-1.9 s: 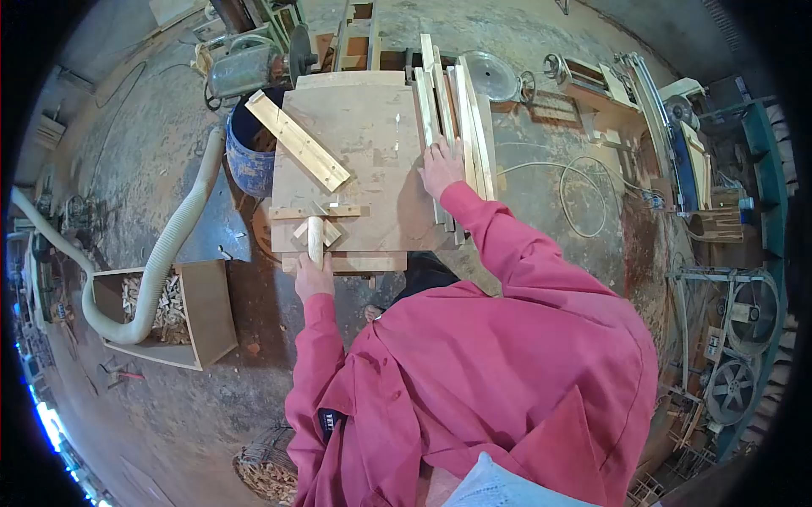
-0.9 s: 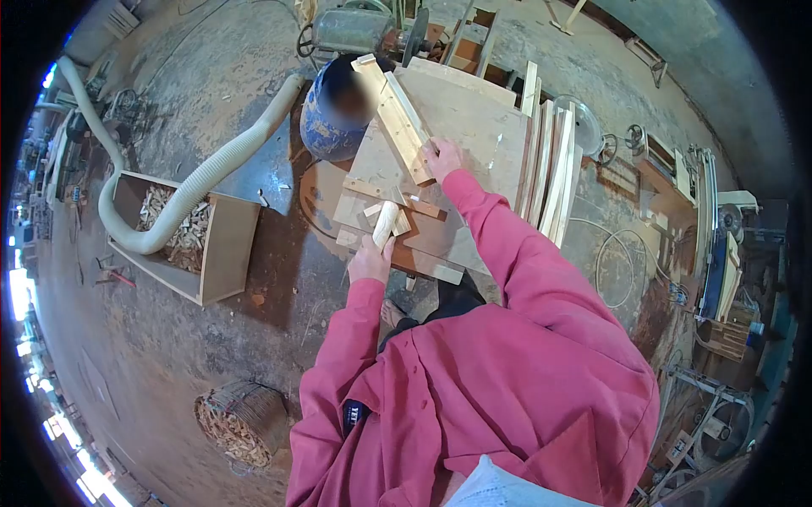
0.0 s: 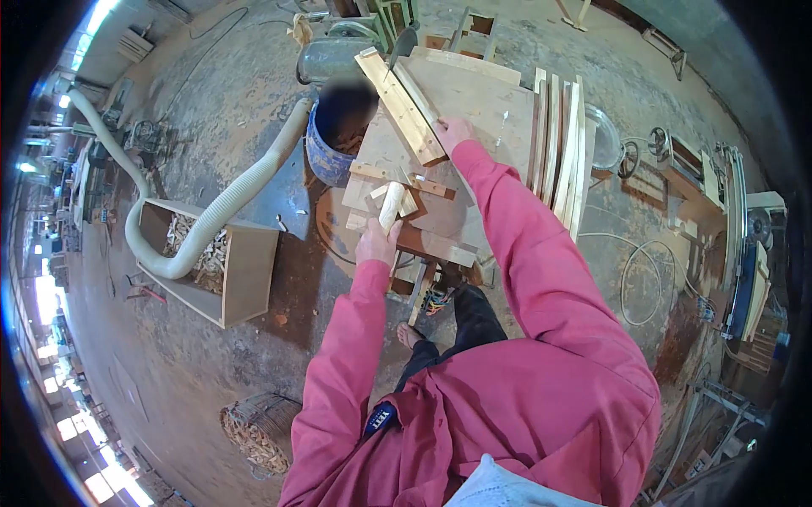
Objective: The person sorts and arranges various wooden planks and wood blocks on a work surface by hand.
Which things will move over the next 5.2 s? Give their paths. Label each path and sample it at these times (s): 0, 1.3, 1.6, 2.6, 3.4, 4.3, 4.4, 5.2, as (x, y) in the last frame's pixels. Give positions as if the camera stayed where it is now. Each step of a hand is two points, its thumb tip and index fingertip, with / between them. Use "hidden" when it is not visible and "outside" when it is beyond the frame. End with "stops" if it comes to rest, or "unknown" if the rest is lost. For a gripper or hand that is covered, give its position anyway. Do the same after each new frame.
wooden sliding saw table with angled fence and handle: (444, 155) (447, 151) (445, 154) (438, 157) (429, 183) (444, 156) (441, 163) (439, 157)
thin pale wooden strip: (421, 101) (416, 100) (426, 98) (410, 99) (397, 117) (419, 92) (417, 103) (400, 86)
left hand: (398, 222)/(378, 230) (398, 221)/(378, 230) (397, 224)/(378, 232) (396, 229)/(377, 235) (386, 259)/(369, 266) (396, 228)/(378, 236) (393, 236)/(375, 243) (395, 230)/(378, 238)
right hand: (431, 128)/(438, 123) (425, 113)/(427, 110) (440, 114)/(443, 112) (416, 109)/(419, 109) (408, 134)/(411, 131) (431, 116)/(436, 106) (429, 127)/(434, 119) (410, 100)/(412, 99)

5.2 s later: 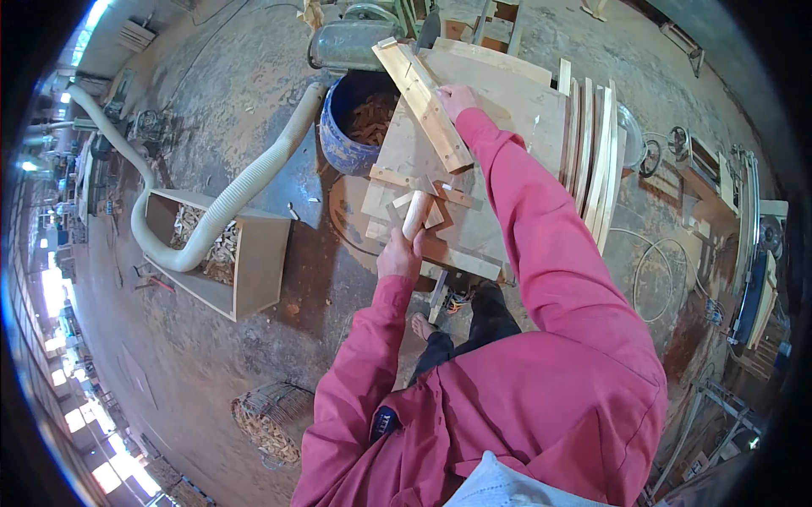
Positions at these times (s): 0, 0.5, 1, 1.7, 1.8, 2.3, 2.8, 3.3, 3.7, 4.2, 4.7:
wooden sliding saw table with angled fence and handle: (469, 156) (475, 165) (457, 181) (476, 150) (472, 162) (451, 189) (471, 149) (488, 150) (474, 179) (470, 197) (470, 197)
thin pale wooden strip: (426, 76) (441, 90) (416, 91) (442, 68) (436, 78) (408, 89) (419, 62) (431, 73) (642, 68) hidden hidden
left hand: (422, 233)/(403, 240) (420, 240)/(400, 246) (413, 259)/(395, 265) (423, 227)/(405, 233) (419, 240)/(401, 245) (411, 270)/(393, 277) (422, 230)/(404, 238) (419, 234)/(401, 236) (411, 257)/(396, 260) (320, 358)/(301, 330) (313, 313)/(345, 323)
right hand: (437, 92)/(439, 90) (457, 115)/(460, 109) (424, 108)/(425, 107) (453, 73)/(456, 72) (444, 87)/(449, 83) (411, 97)/(419, 101) (418, 66)/(424, 69) (427, 83)/(436, 81) (598, 60)/(597, 50) (330, 306)/(298, 302) (372, 303)/(352, 314)

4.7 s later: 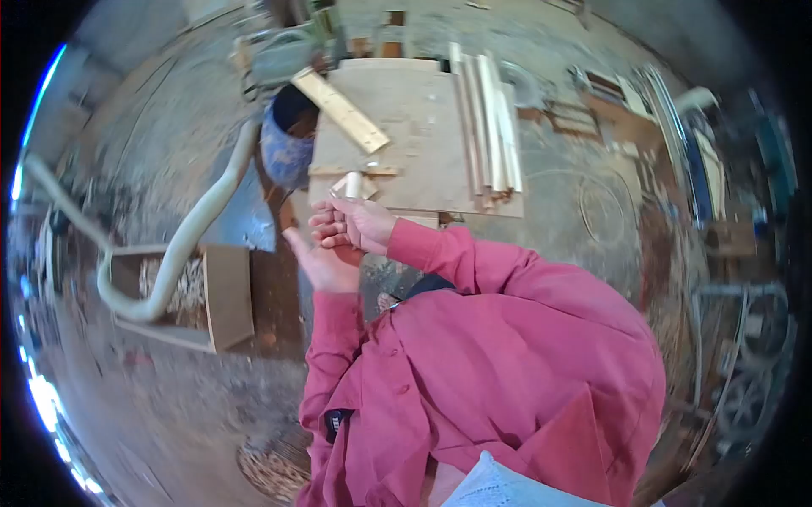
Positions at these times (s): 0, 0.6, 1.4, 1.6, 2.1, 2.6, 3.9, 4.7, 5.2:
wooden sliding saw table with angled fence and handle: (396, 139) (410, 121) (386, 130) (386, 130) (388, 135) (386, 134) (386, 135) (380, 130) (387, 131)
thin pale wooden strip: hidden (486, 85) (352, 98) (351, 98) (352, 99) (360, 96) (362, 96) (346, 91) (359, 93)
left hand: (287, 232)/(315, 223) (353, 222)/(335, 219) (360, 207)/(346, 223) stops
right hand: (333, 196)/(319, 213) (489, 123)/(497, 126) (371, 121)/(375, 113) (371, 122)/(375, 115) (371, 120)/(375, 111) (380, 120)/(382, 112) (379, 114)/(383, 106) (357, 100)/(357, 99) (371, 103)/(375, 101)

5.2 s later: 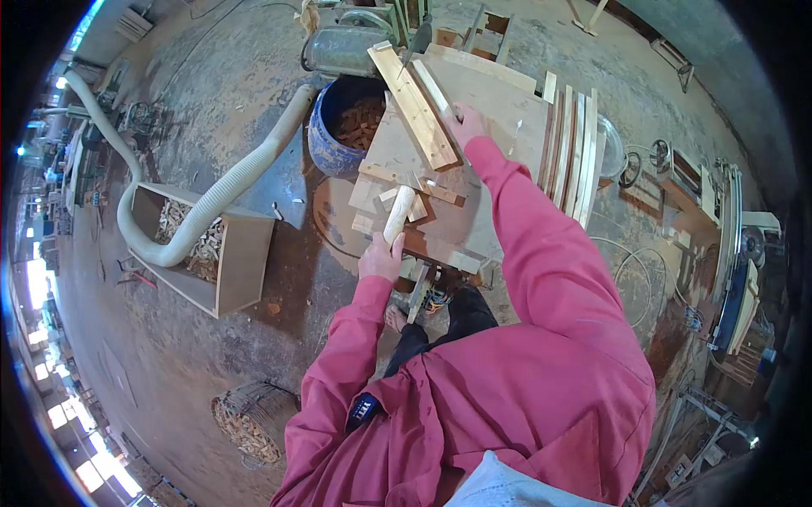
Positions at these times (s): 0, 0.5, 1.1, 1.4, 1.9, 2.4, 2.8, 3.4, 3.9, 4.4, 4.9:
thin pale wooden strip: (438, 98) (421, 90) (420, 85) (431, 101) (427, 94) (414, 78) (424, 86) (430, 89) (409, 76) (418, 74) (428, 77)
right hand: (448, 114)/(453, 112) (435, 115)/(440, 111) (429, 101)/(431, 99) (434, 100)/(436, 99) (444, 120)/(450, 117) (427, 96)/(429, 96) (434, 94)/(436, 95) (441, 113)/(449, 102) (420, 93)/(424, 95) (428, 87)/(429, 87) (435, 92)/(440, 93)

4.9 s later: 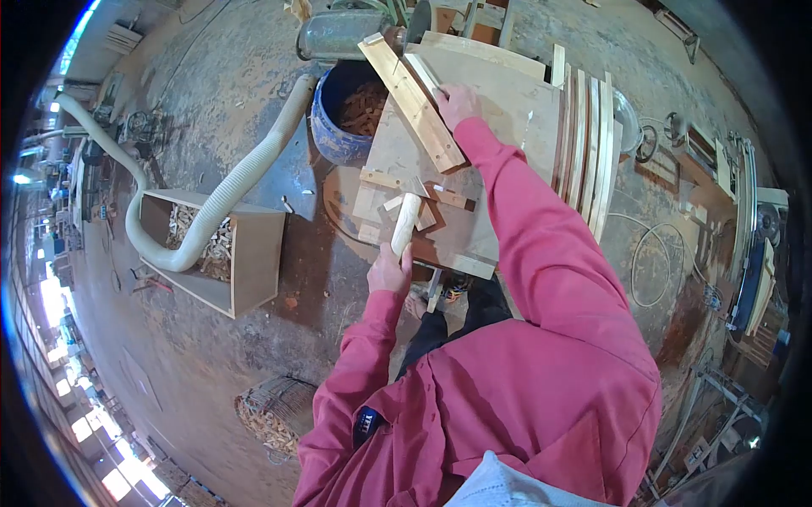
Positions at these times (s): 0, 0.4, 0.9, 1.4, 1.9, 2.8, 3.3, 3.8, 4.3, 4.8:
wooden sliding saw table with angled fence and handle: (462, 155) (456, 159) (466, 136) (465, 141) (447, 177) (476, 169) (461, 164) (460, 162) (466, 166) (467, 168)
thin pale wooden strip: (425, 75) (400, 66) (408, 48) (423, 55) (390, 28) hidden hidden hidden hidden hidden
thin brownish wooden strip: hidden hidden hidden hidden hidden (583, 131) (445, 104) (425, 104) (430, 108) (445, 109)
left hand: (409, 247)/(391, 255) (406, 256)/(390, 266) (413, 228)/(397, 237) (411, 236)/(396, 244) (395, 269)/(380, 273) (407, 261)/(388, 268) stops
right hand: (434, 91)/(440, 90) (407, 78)/(412, 81) (414, 55)/(419, 60) (425, 58)/(434, 55) (371, 76)/(382, 62) (573, 176)/(587, 163) (468, 152)/(471, 136) (441, 136)/(448, 123) (442, 132)/(447, 122) (461, 139)/(467, 128)

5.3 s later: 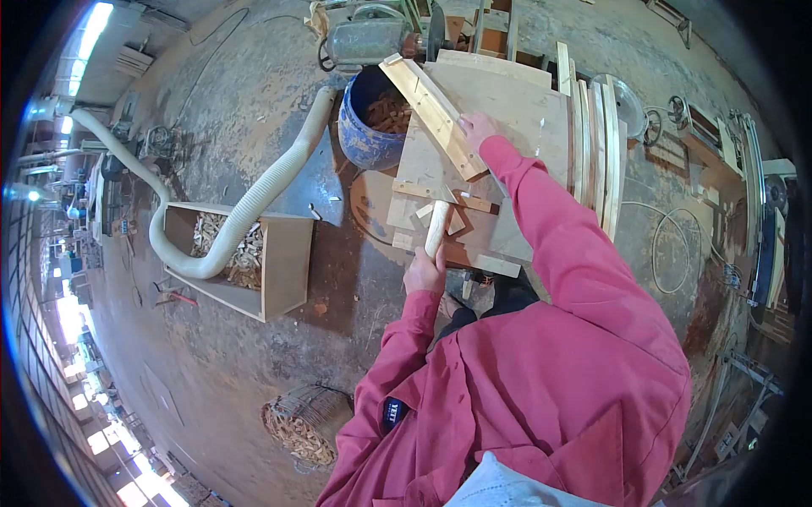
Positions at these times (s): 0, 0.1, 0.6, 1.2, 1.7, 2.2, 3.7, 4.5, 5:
thin brownish wooden strip: (445, 104) (446, 104) (465, 128) (451, 110) (444, 99) (460, 102) (458, 92) (433, 85) (449, 92)
right hand: (461, 121)/(460, 119) (461, 119)/(461, 117) (464, 119)/(462, 117) (465, 124)/(464, 120) (453, 108)/(451, 105) (475, 110)/(479, 108) (472, 112)/(474, 104) (446, 99)/(445, 97) (454, 96)/(452, 94)

